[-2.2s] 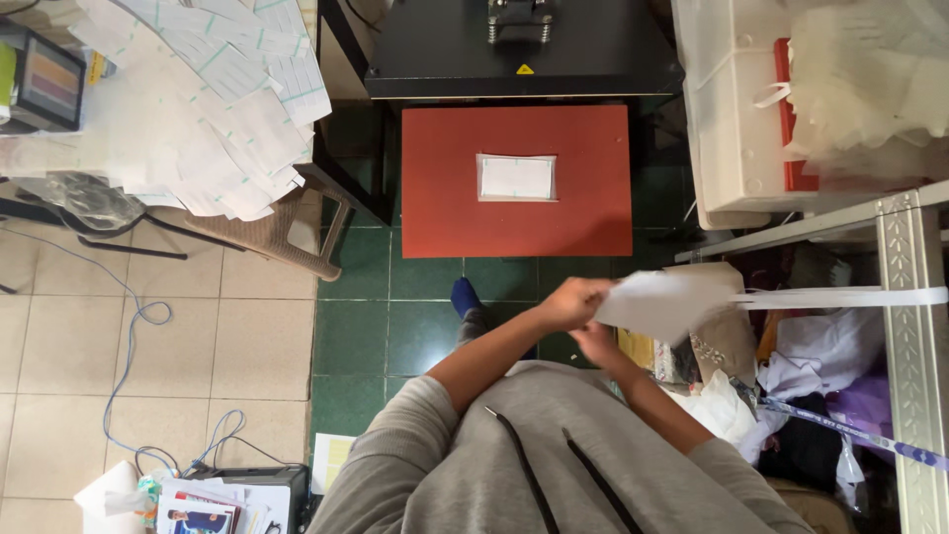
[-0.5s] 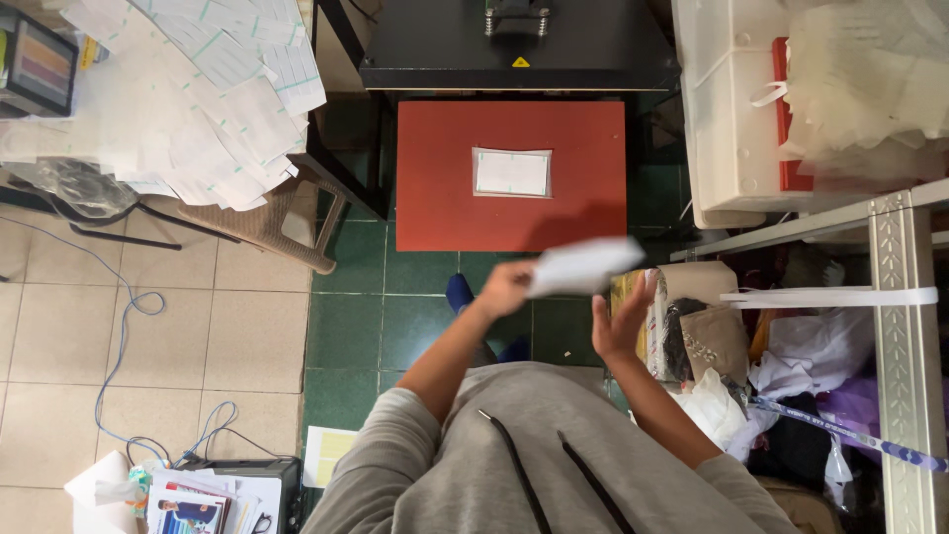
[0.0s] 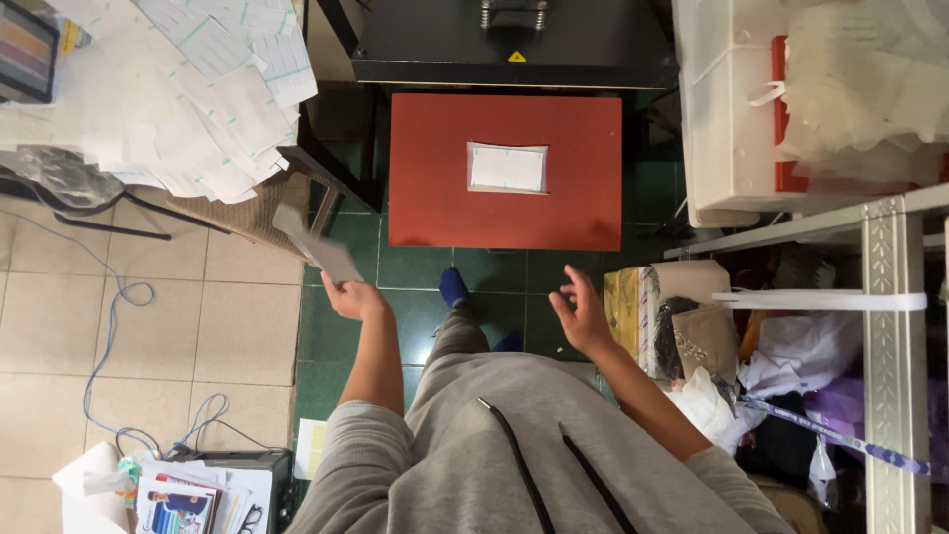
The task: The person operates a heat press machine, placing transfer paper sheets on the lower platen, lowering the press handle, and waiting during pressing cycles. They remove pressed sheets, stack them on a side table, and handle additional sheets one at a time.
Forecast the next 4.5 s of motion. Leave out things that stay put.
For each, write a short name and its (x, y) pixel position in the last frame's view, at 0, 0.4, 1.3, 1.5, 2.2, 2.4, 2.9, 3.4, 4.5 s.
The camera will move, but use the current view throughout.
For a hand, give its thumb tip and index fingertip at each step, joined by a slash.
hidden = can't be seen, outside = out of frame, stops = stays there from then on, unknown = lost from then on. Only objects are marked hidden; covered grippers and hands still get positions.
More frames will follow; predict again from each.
plain white paper sheet: (317, 246) (586, 283) (214, 103) stops
small transfer paper with green marks: (507, 168) (507, 168) (507, 168) (507, 168) (506, 176) (504, 180) (505, 178) (507, 171) (360, 202)
left hand: (338, 262)/(330, 246) (536, 264)/(546, 255) (236, 162)/(239, 162) (398, 182)/(402, 183) (481, 158)/(466, 143) (476, 163)/(469, 164) (479, 161)/(471, 162) (473, 149)/(472, 154) (330, 220)/(331, 220)
right hand: (543, 291)/(563, 255) (495, 310)/(508, 281) (513, 220)/(535, 216) (518, 186)/(531, 194) (523, 164)/(537, 172) (522, 165)/(533, 173) (523, 164)/(532, 172) (531, 160)/(536, 169) (386, 179)/(389, 183)

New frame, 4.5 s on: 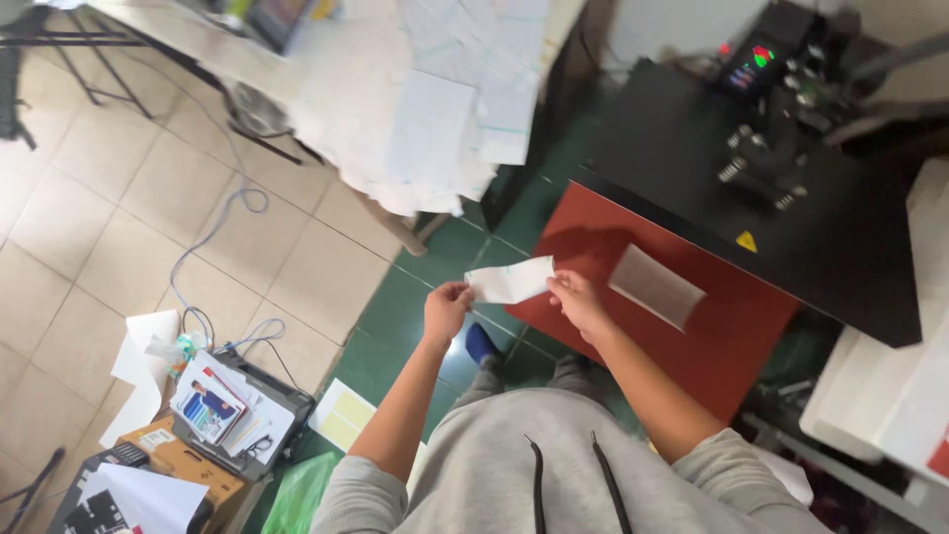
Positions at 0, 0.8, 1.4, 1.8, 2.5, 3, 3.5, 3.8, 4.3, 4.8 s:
small transfer paper with green marks: (510, 280) (450, 159) (462, 58) (459, 77) stops
translucent white sheet: hidden hidden (337, 88) (337, 88) (337, 88) (357, 69) (353, 44) (392, 69) (393, 135) (383, 160)
left hand: (476, 284)/(474, 280) (394, 159)/(393, 156) (416, 35)/(418, 33) (387, 165)/(385, 163) (322, 134)/(333, 114) (335, 105)/(336, 102) (332, 76)/(329, 70) (355, 89)/(351, 85) (392, 161)/(381, 135) (364, 152)/(357, 145)
right hand: (546, 275)/(544, 273) (494, 170)/(498, 167) (504, 75)/(511, 80) (436, 190)/(463, 180) (427, 213)/(458, 187) (448, 254)/(481, 246) (481, 310)/(505, 311) (534, 347)/(550, 347) (557, 379)/(563, 377) (560, 450)/(557, 449)

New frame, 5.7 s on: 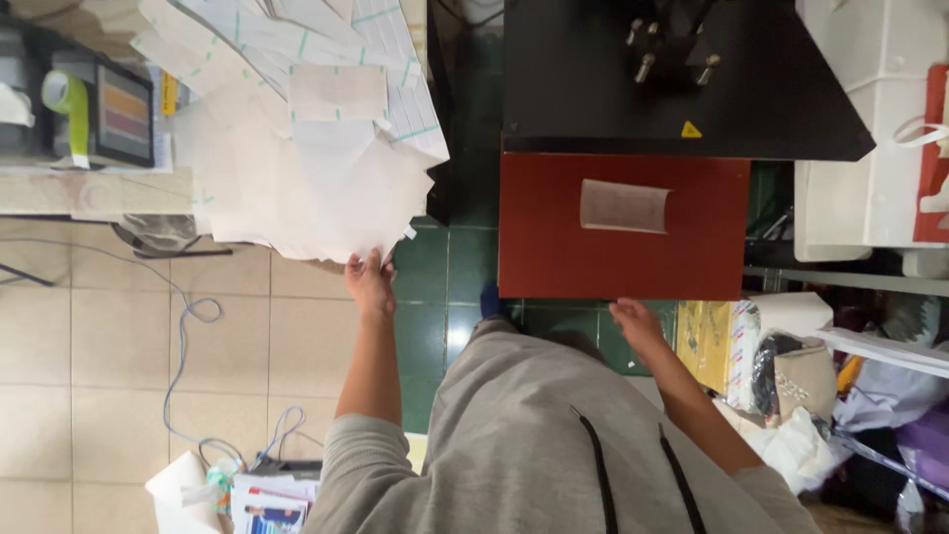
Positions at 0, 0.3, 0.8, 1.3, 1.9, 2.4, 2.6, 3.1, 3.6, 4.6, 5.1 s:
translucent white sheet: (368, 200) (484, 216) (629, 243) (645, 234) (646, 236) (629, 225) (622, 228) (618, 226) (622, 225) (622, 220) (625, 213)
thin translucent backing sheet: hidden hidden hidden hidden hidden hidden hidden hidden hidden (848, 240) outside
left hand: (373, 234)/(361, 232) (451, 241)/(447, 240) (594, 246)/(593, 245) (617, 242)/(609, 241) (645, 261)/(624, 240) (597, 212)/(591, 211) (590, 213)/(581, 214) (586, 213)/(585, 208) (587, 216)/(577, 215) (583, 201)/(574, 204) (589, 231)/(576, 230)
right hand: (601, 294)/(605, 290) (590, 269)/(586, 258) (664, 254)/(664, 247) (677, 241)/(681, 227) (658, 239)/(641, 237) (653, 220)/(654, 216) (647, 215)/(655, 205) (645, 208)/(643, 196) (657, 204)/(664, 188) (894, 259)/(904, 258) outside

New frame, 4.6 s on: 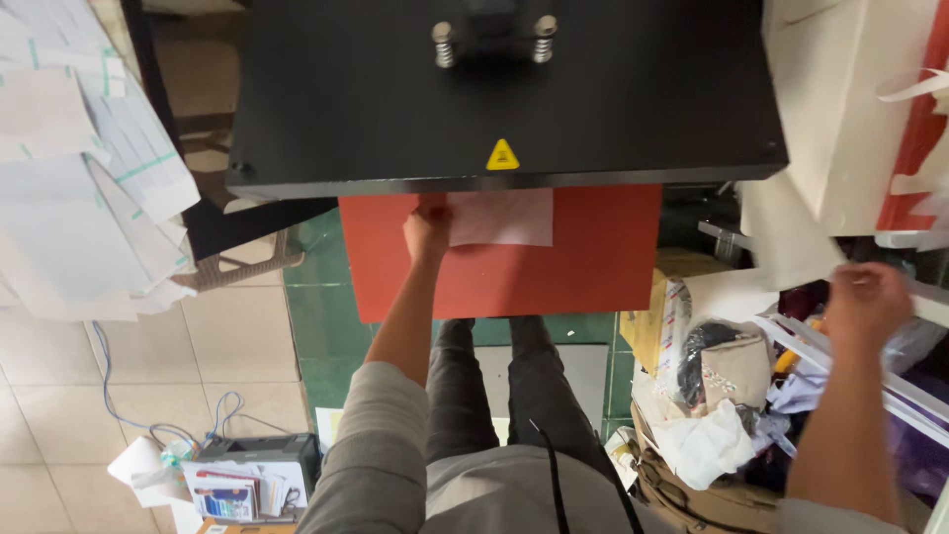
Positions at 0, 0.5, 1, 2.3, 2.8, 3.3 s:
thin translucent backing sheet: (786, 230) outside hidden hidden hidden hidden
left hand: (449, 195)/(444, 195) (455, 236)/(442, 233) (484, 224)/(442, 188) (264, 415)/(252, 397) (191, 477)/(173, 471) (10, 504)/(6, 501)
right hand: (836, 259)/(849, 259) outside (580, 248)/(591, 224) (326, 338)/(321, 325) (157, 404)/(148, 394) outside

